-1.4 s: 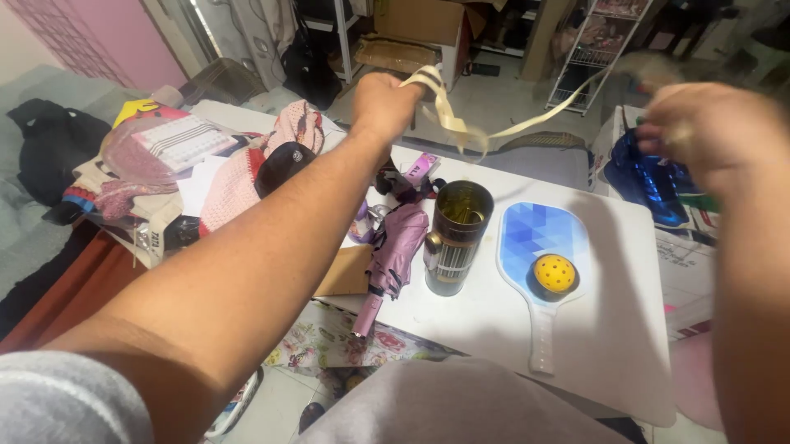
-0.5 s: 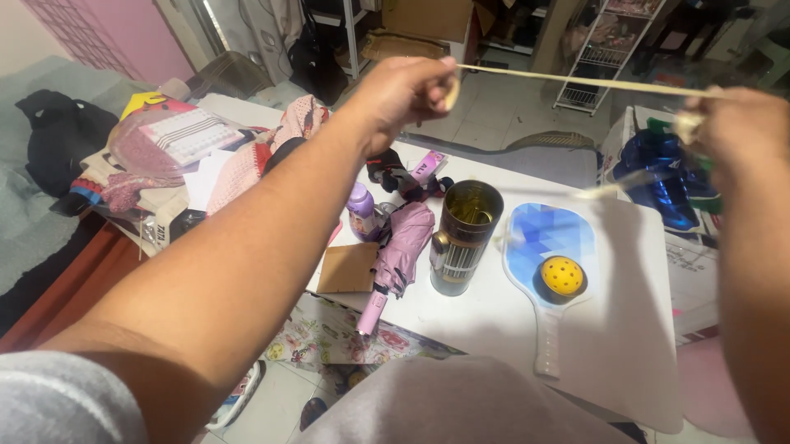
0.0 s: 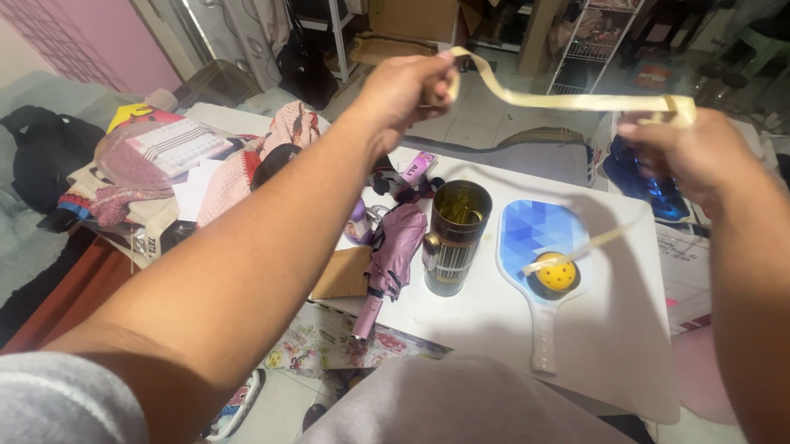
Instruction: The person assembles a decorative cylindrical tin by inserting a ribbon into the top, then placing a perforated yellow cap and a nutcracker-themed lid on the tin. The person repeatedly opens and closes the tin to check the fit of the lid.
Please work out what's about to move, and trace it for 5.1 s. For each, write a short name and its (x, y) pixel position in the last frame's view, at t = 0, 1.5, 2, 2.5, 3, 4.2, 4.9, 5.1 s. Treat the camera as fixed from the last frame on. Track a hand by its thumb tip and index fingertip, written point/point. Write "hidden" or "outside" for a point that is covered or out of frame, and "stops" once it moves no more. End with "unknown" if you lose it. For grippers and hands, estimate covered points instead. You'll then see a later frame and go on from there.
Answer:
cream ribbon: (543, 101) (489, 88) (477, 45) (522, 40) (495, 84) (499, 88) (479, 36) (478, 35)
left hand: (447, 55)/(446, 77) (381, 46)/(374, 60) (471, 65)/(470, 72) (451, 69)/(457, 75) (488, 77)/(495, 78) (486, 73)/(495, 80) (455, 40)/(477, 20) (479, 39)/(488, 33)
right hand: (629, 135)/(632, 126) (726, 92)/(719, 94) (550, 100)/(548, 83) (663, 74)/(647, 79) (569, 82)/(562, 46) (530, 71)/(520, 63) (506, 97)/(501, 64) (491, 101)/(491, 39)

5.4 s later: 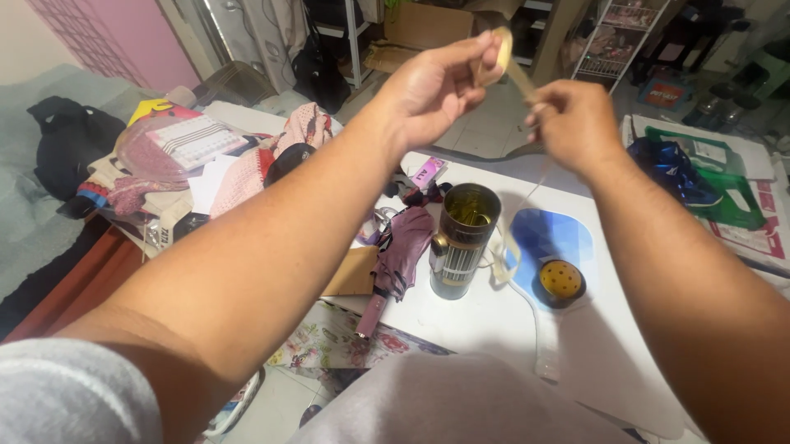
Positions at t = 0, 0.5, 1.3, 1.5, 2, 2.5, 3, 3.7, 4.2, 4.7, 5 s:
cream ribbon: (505, 57) (487, 55) (503, 90) (507, 108) (493, 79) (494, 81) (515, 93) (495, 49) (495, 74) (500, 106) (500, 54)
left hand: (485, 43)/(498, 46) (471, 63)/(500, 28) (500, 99)/(496, 108) (502, 101)/(498, 108) (475, 54)/(487, 71) (478, 107)/(503, 68) (500, 97)/(499, 109) (461, 28)/(478, 28) (490, 97)/(498, 57) (497, 79)/(497, 91) (478, 28)/(493, 42)
right hand: (535, 104)/(527, 95) (502, 135)/(499, 144) (533, 101)/(531, 85) (517, 117)/(503, 75) (523, 87)/(507, 97) (549, 76)/(527, 100) (550, 83)/(546, 60) (530, 116)/(520, 119) (570, 55)/(564, 72) (550, 102)/(542, 47) (528, 98)/(517, 98)

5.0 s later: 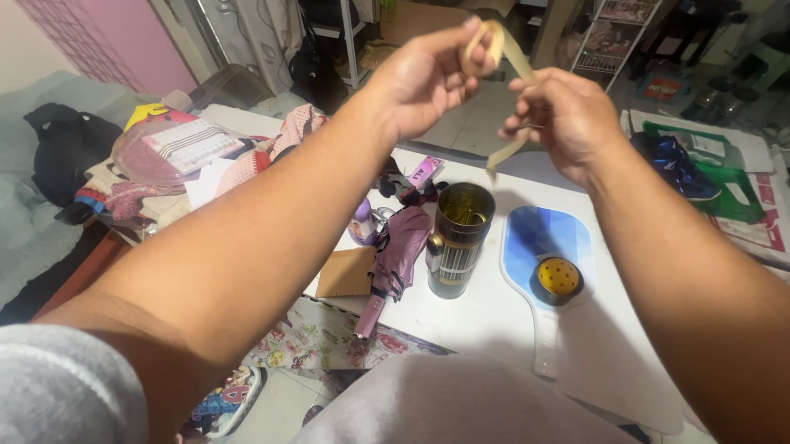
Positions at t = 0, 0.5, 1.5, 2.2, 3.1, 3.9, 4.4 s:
cream ribbon: (494, 49) (478, 58) (501, 103) (501, 93) (529, 80) (526, 78) (502, 67)
left hand: (470, 24)/(486, 38) (470, 71)/(491, 42) (490, 74)/(501, 89) (507, 84)/(499, 93) (518, 85)/(526, 81) (515, 58)/(527, 63) (488, 46)/(499, 46)
right hand: (523, 94)/(511, 94) (514, 85)/(491, 110) (511, 110)/(495, 96) (516, 91)/(506, 86) (534, 74)/(521, 75) (534, 81)/(508, 90) (506, 130)/(495, 130)

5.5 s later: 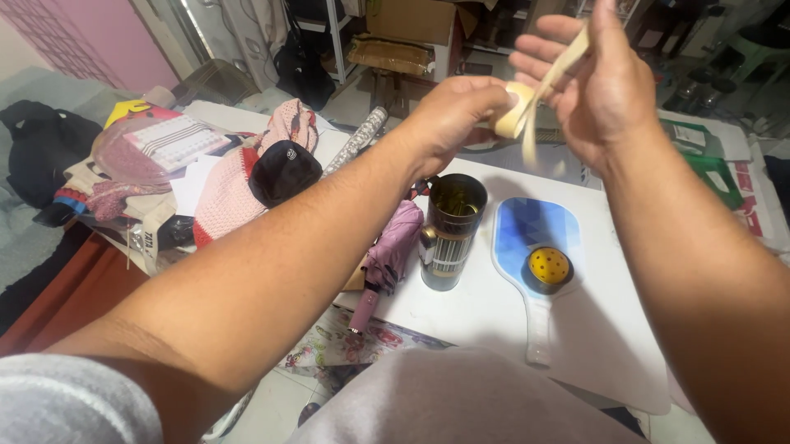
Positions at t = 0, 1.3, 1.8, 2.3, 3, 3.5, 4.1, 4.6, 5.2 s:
cream ribbon: (518, 109) (499, 105) (489, 120) (502, 131) (488, 90) (499, 112) (501, 116) (500, 109) (494, 120)
left hand: (513, 100)/(522, 103) (495, 98)/(506, 102) (506, 114)/(509, 111) (515, 127)/(519, 128) (477, 84)/(483, 75) (485, 106)/(493, 103) (498, 95)/(505, 105) (513, 123)/(503, 108) (495, 119)/(495, 117)
right hand: outside/(538, 30) (534, 60)/(506, 44) (527, 99)/(500, 46) (518, 76)/(504, 58) (465, 185)/(454, 197) (497, 91)/(473, 138) (510, 115)/(508, 90) (520, 111)/(511, 107) (504, 122)/(497, 113)

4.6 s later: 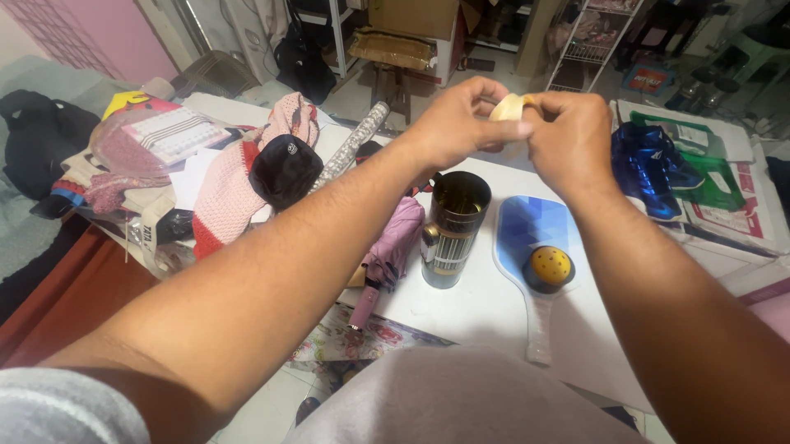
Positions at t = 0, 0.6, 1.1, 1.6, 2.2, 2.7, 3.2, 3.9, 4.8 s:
cream ribbon: (507, 109) (501, 119) (489, 136) (493, 135) (504, 130) (515, 124) (518, 119) (505, 124) (508, 107)
left hand: (520, 123)/(510, 108) (501, 119)/(501, 117) (490, 122)/(487, 114) (490, 139)/(488, 127) (500, 123)/(491, 120) (489, 139)/(490, 123) (487, 116)/(495, 110) (483, 116)/(489, 94) (490, 107)/(494, 94)
right hand: (527, 111)/(518, 107) (510, 122)/(504, 113) (510, 130)/(502, 127) (508, 139)/(497, 135) (522, 127)/(514, 124) (538, 124)/(534, 117) (534, 127)/(533, 118) (554, 102)/(531, 99) (507, 127)/(514, 121)

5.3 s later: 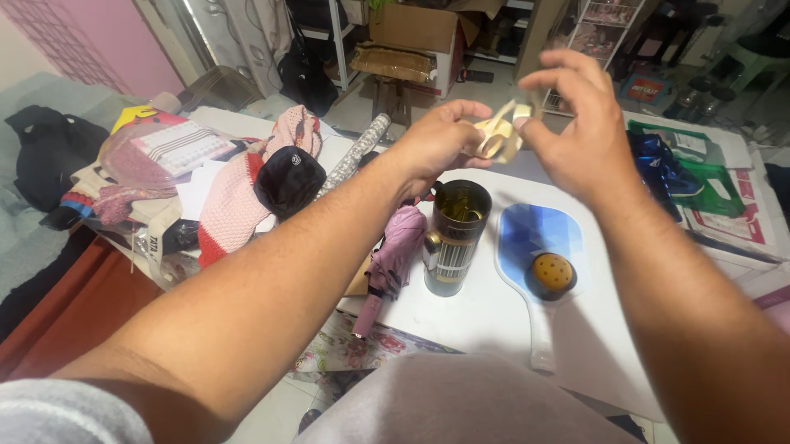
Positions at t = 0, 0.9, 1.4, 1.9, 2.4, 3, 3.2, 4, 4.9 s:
cream ribbon: (501, 132) (506, 137) (511, 138) (490, 144) (467, 203) (471, 213) (467, 210) hidden hidden
cylindrical nutcracker tin: (453, 239) (453, 239) (453, 239) (453, 239) (453, 239) (454, 248) (455, 242) (473, 213) (476, 140)
left hand: (478, 136)/(490, 118) (502, 130)/(511, 130) (494, 135)/(503, 123) (483, 129)/(492, 113) (470, 188)/(470, 168) (477, 189)/(471, 184) (453, 206)/(456, 161) (494, 218)/(481, 147) (479, 119)/(475, 120)
right hand: (529, 124)/(535, 96) (516, 136)/(516, 131) (497, 150)/(497, 123) (517, 131)/(504, 118) (488, 202)/(479, 181) (483, 234)/(475, 189) (484, 236)/(474, 173) (487, 205)/(506, 139) (525, 152)/(503, 162)

